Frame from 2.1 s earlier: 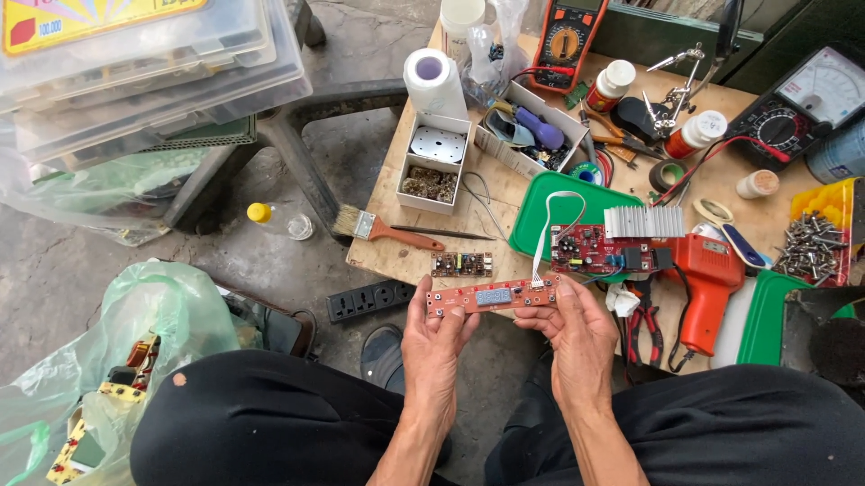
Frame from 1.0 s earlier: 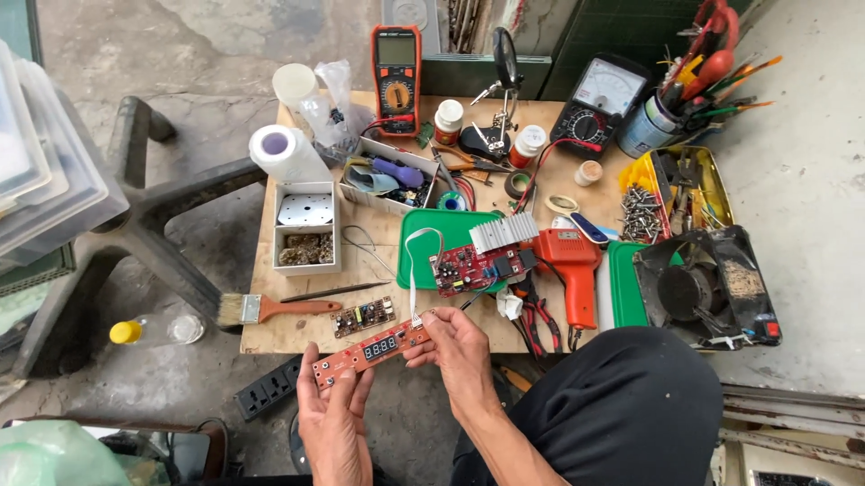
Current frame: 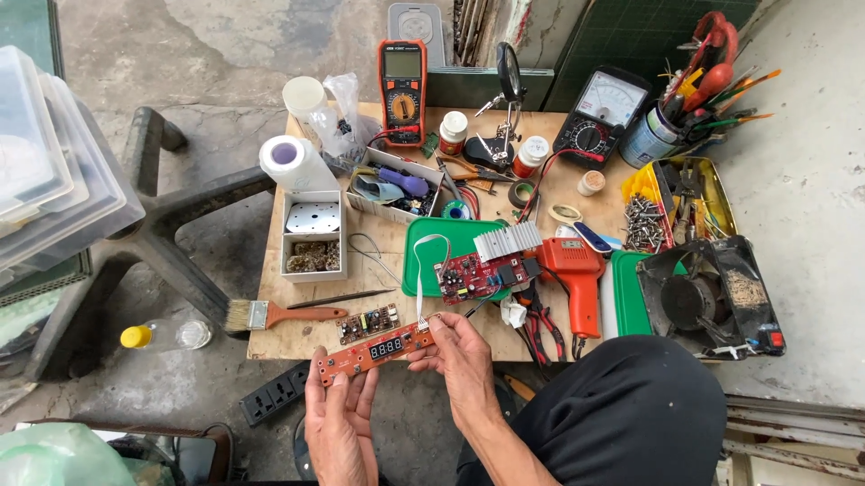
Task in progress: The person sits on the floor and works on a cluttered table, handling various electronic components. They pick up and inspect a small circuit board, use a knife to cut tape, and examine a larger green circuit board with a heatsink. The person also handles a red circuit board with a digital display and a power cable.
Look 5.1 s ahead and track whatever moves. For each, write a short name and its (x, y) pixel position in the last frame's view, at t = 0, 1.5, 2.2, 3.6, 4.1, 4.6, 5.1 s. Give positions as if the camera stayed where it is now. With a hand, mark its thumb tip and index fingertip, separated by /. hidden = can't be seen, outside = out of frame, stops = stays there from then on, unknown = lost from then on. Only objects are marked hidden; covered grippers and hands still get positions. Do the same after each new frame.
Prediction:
narrow red circuit board with digital display: (378, 351) (382, 351) (385, 352) (365, 289) (350, 304) stops
left hand: (338, 373)/(315, 351) (313, 381)/(325, 354) (322, 375)/(333, 362) (344, 295)/(345, 295) (437, 332)/(430, 304) (483, 304)/(470, 268) (484, 297)/(463, 263)
right hand: (433, 323)/(428, 317) (442, 321)/(437, 314) (442, 323)/(435, 319) (669, 315)/(651, 308) (641, 305)/(622, 300) (615, 284)/(591, 284) (621, 286)/(596, 288)

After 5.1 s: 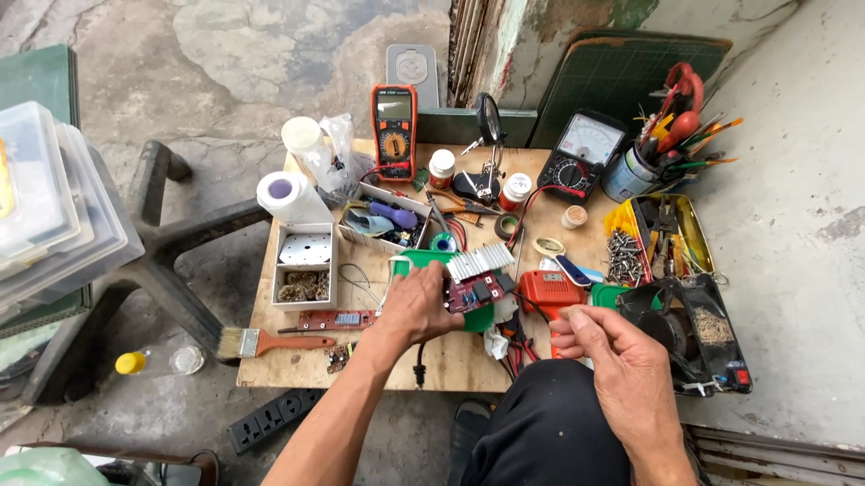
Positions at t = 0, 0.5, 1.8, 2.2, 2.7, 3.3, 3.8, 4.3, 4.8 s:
large red and green circuit board with heatsink and power cable: (469, 289) (364, 293) (329, 320) (341, 323) stops
left hand: (461, 322)/(442, 290) (352, 319)/(359, 281) (311, 342)/(346, 303) (325, 345)/(350, 312) (323, 346)/(351, 308) (328, 349)/(344, 316) (330, 349)/(347, 313) stops
right hand: (576, 315)/(556, 316) (462, 270)/(453, 269) (324, 283)/(337, 258) (333, 280)/(340, 264) (349, 265)/(344, 266) (351, 270)/(343, 266) (347, 277)/(344, 267) (352, 275)/(347, 268) (354, 272)/(347, 268)

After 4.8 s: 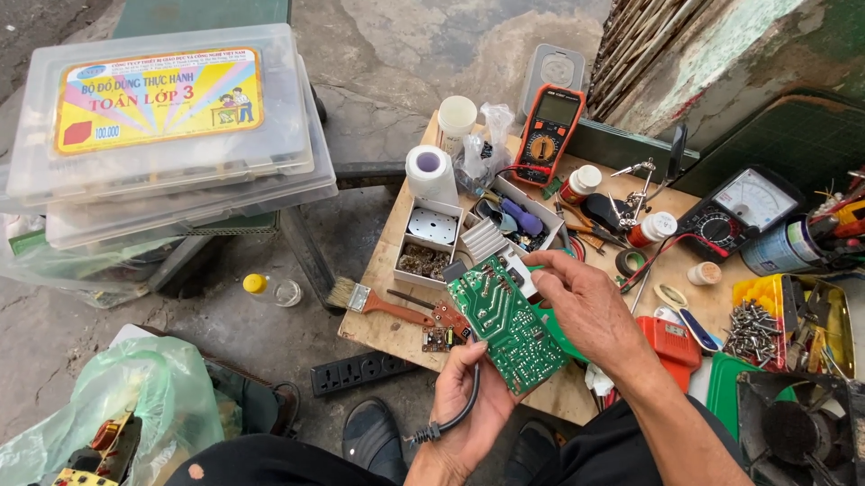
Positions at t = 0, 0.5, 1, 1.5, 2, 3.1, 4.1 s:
large red and green circuit board with heatsink and power cable: (506, 325) (505, 324) (505, 324) (504, 323) (536, 314) (558, 326) (566, 305)
left hand: (484, 341)/(508, 311) (483, 342)/(505, 311) (484, 343)/(502, 312) (482, 343)/(493, 316) (542, 359)/(511, 286) (545, 378)/(526, 304) (533, 419)/(547, 392)
right hand: (538, 277)/(520, 269) (540, 274)/(519, 268) (540, 274)/(517, 270) (538, 278)/(520, 267) (546, 283)/(532, 268) (586, 279)/(581, 270) (620, 261)/(625, 252)

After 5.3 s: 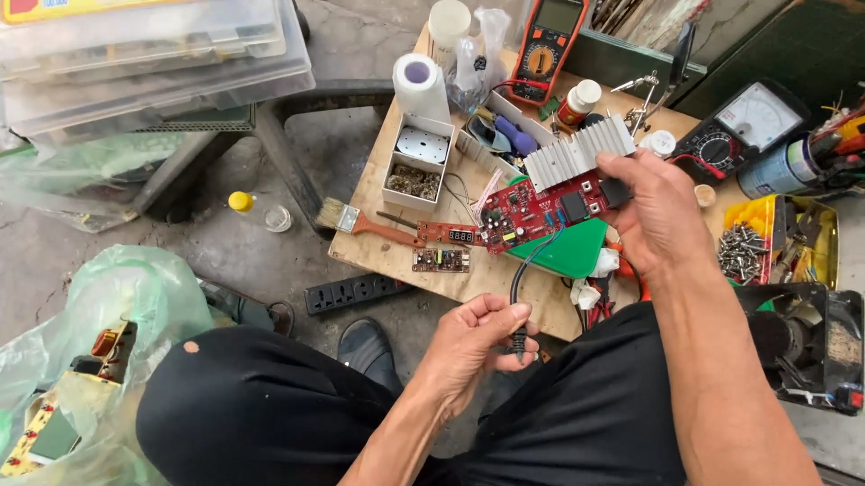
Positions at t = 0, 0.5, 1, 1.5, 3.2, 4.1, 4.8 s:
narrow red circuit board with digital display: (456, 235) (456, 235) (456, 235) (471, 205) (400, 168) stops
large red and green circuit board with heatsink and power cable: (547, 207) (548, 203) (584, 221) (574, 233) (548, 232) stops
left hand: (526, 308)/(513, 312) (537, 310)/(515, 314) (488, 263)/(492, 263) (477, 226)/(468, 223) (511, 233)/(526, 213) (508, 189)/(508, 189) (475, 237)/(471, 248)
right hand: (600, 158)/(607, 150) (598, 157)/(605, 151) (634, 189)/(636, 194) (617, 203)/(618, 207) unknown

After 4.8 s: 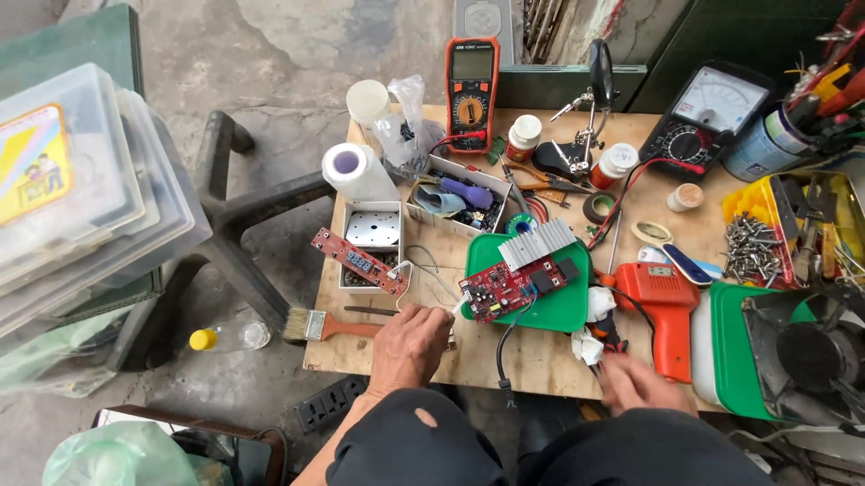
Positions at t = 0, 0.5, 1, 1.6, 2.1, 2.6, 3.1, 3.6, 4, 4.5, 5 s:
narrow red circuit board with digital display: (359, 262) (359, 262) (359, 262) (359, 262) (339, 252) (354, 223) (380, 248) (377, 267) (354, 294) (350, 304) (347, 305)
left hand: (440, 316)/(439, 330) (462, 314)/(459, 308) (460, 299)/(457, 299) (432, 301)/(429, 282) (336, 280)/(336, 249) (355, 252)/(357, 241) (368, 247)/(376, 253) (357, 261)/(374, 262) (321, 302)/(340, 288) (309, 321)/(322, 308) (309, 335)/(317, 319)
right hand: (604, 369)/(600, 361) (547, 314)/(534, 285) (552, 320)/(536, 290) (548, 316)/(534, 279) (546, 315)/(536, 276) (545, 318)/(532, 276) stops

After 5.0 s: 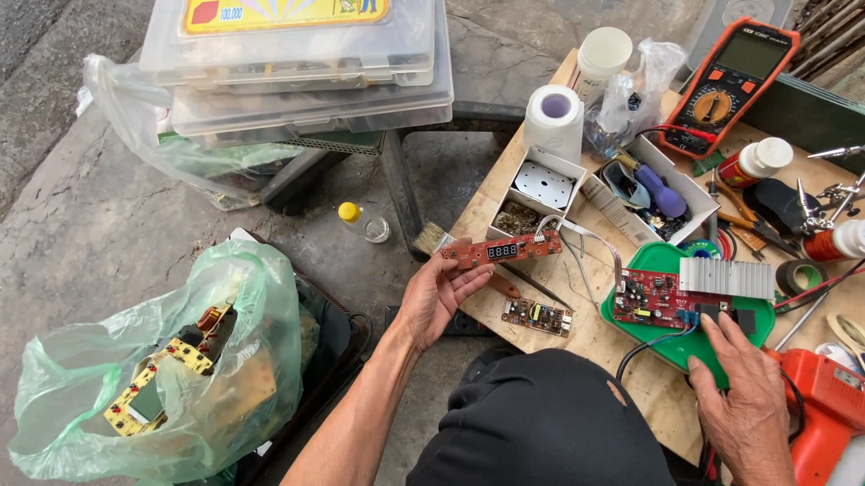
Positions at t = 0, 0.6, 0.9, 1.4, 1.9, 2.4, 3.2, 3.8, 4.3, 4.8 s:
narrow red circuit board with digital display: (503, 250) (503, 250) (502, 252) (501, 250) (502, 248) (502, 248) (502, 250) (507, 250) (516, 264) (527, 285)
right hand: (693, 365)/(706, 319) (694, 365)/(706, 318) (694, 366)/(706, 317) (695, 365)/(707, 318) (696, 366)/(707, 318) (694, 366)/(707, 318) (695, 365)/(707, 318) (767, 368)/(784, 320) (643, 349)/(658, 318) (589, 295)/(583, 293)

